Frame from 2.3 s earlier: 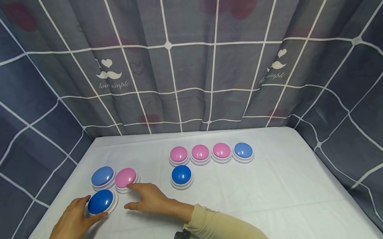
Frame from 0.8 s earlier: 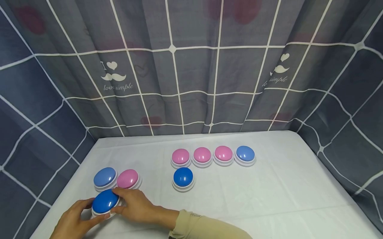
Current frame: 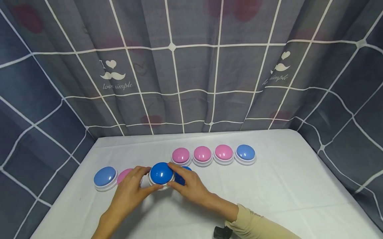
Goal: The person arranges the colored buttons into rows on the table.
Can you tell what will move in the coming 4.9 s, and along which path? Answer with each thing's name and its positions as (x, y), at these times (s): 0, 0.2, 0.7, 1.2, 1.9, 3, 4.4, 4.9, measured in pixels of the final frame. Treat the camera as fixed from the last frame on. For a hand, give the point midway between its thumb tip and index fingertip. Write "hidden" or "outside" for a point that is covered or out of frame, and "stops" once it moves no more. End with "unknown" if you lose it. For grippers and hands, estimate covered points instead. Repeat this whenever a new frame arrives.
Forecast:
dark blue push button: (162, 174) (178, 170) (204, 168) (208, 170) (210, 176) stops
pink push button: (124, 176) (124, 176) (124, 176) (124, 176) (124, 176) (124, 176) (128, 180) (133, 174)
left hand: (154, 181) (172, 176) (198, 173) (204, 173) (202, 180) (135, 181) (120, 190) (125, 183)
right hand: (165, 176) (182, 173) (209, 171) (213, 172) (212, 178) (154, 193) (130, 180) (135, 175)

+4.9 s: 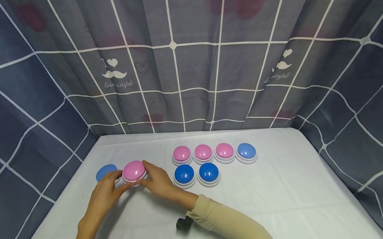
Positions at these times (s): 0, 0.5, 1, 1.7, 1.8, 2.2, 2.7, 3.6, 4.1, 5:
pink push button: (134, 171) (168, 162) (210, 164) (236, 167) (236, 168) (235, 171) stops
left hand: (126, 180) (160, 170) (202, 170) (230, 171) (230, 172) (228, 175) (227, 176) (195, 165) (135, 168) (98, 178)
right hand: (137, 172) (171, 164) (214, 168) (240, 171) (241, 172) (239, 174) (239, 173) (213, 166) (156, 182) (123, 175)

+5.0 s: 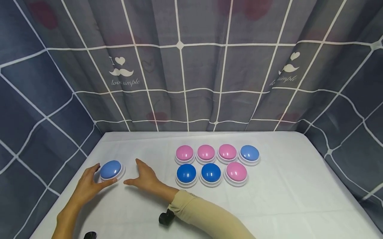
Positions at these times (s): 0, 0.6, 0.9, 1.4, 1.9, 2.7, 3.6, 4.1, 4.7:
light blue push button: (111, 171) (111, 171) (112, 171) (115, 171) (128, 165) (187, 164) (230, 174) (250, 171) (271, 173)
left hand: (102, 174) (104, 175) (104, 176) (104, 175) (116, 170) (178, 170) (223, 177) (245, 173) (264, 176)
right hand: (127, 171) (118, 171) (116, 172) (115, 173) (130, 166) (192, 167) (236, 178) (257, 176) (277, 180)

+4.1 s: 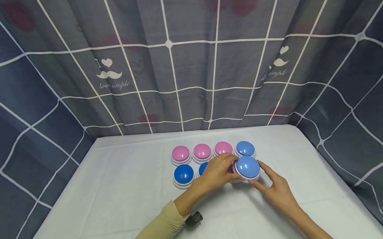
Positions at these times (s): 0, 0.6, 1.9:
light blue push button: (247, 168) (267, 169) (260, 171)
left hand: (242, 170) (261, 172) (252, 175)
right hand: (254, 172) (274, 175) (265, 177)

